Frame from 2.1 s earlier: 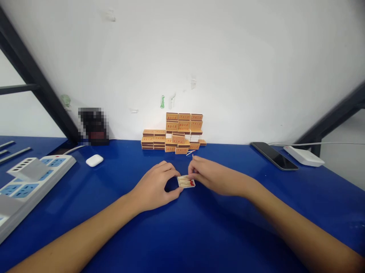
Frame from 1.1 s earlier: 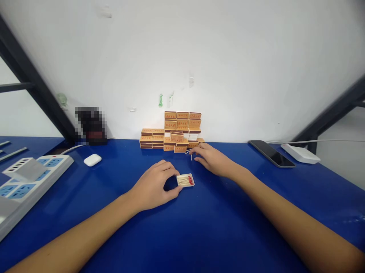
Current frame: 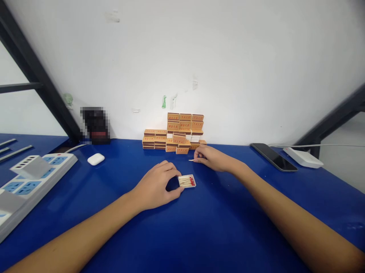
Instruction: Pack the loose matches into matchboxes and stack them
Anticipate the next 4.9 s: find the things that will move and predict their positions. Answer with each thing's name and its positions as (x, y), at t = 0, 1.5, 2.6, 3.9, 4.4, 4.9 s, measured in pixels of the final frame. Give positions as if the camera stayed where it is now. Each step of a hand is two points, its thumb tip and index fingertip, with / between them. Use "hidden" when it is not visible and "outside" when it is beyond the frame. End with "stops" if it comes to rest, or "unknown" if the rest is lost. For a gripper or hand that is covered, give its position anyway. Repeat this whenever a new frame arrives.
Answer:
small bunch of wooden matches: (192, 160) (196, 165) (195, 165) (194, 168) (185, 179) hidden
right hand: (195, 159)/(196, 160) (198, 163)/(201, 166) (196, 164)/(199, 166) (194, 166)/(197, 171) (184, 181)/(187, 182) (211, 151)/(212, 153)

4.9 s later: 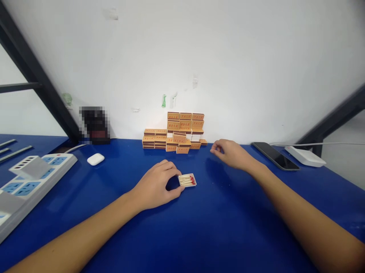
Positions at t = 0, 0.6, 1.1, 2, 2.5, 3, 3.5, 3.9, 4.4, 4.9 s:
white matchbox tray with matches: (187, 180) (186, 179) (186, 178) (199, 162) (198, 163) (197, 163) (196, 159) (192, 160) (186, 162) hidden
orange matchbox sleeve: (203, 142) (205, 140) (186, 162) (180, 160) (180, 161) (180, 163) (180, 160) (183, 162) (181, 165) (177, 159)
left hand: (184, 187)/(185, 178) (182, 186)/(184, 176) (183, 177)/(182, 161) (174, 167)/(176, 156) (174, 167)/(177, 156) (175, 169)/(178, 156) (174, 166)/(176, 153) (176, 167)/(179, 155) stops
right hand: (211, 151)/(212, 153) (208, 140)/(215, 146) (192, 162)/(196, 170) (205, 168)/(199, 161) (204, 168)/(198, 159) (202, 169)/(196, 160) (200, 163)/(196, 155) (195, 166)/(192, 157) (185, 169)/(180, 169) (190, 162)/(194, 140)

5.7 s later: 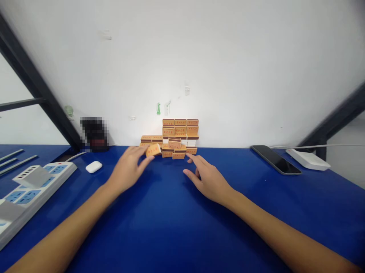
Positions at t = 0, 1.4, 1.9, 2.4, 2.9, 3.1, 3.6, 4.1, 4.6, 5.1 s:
orange matchbox sleeve: (153, 150) (156, 140) stops
left hand: (154, 156)/(153, 146) (157, 149)/(153, 147) (146, 158)/(140, 152) (147, 157)/(143, 154) (146, 157)/(142, 154) (146, 157)/(142, 155) (146, 157)/(141, 156) stops
right hand: (187, 170)/(185, 155) (202, 156)/(203, 159) (204, 156)/(207, 154) (199, 159)/(202, 155) stops

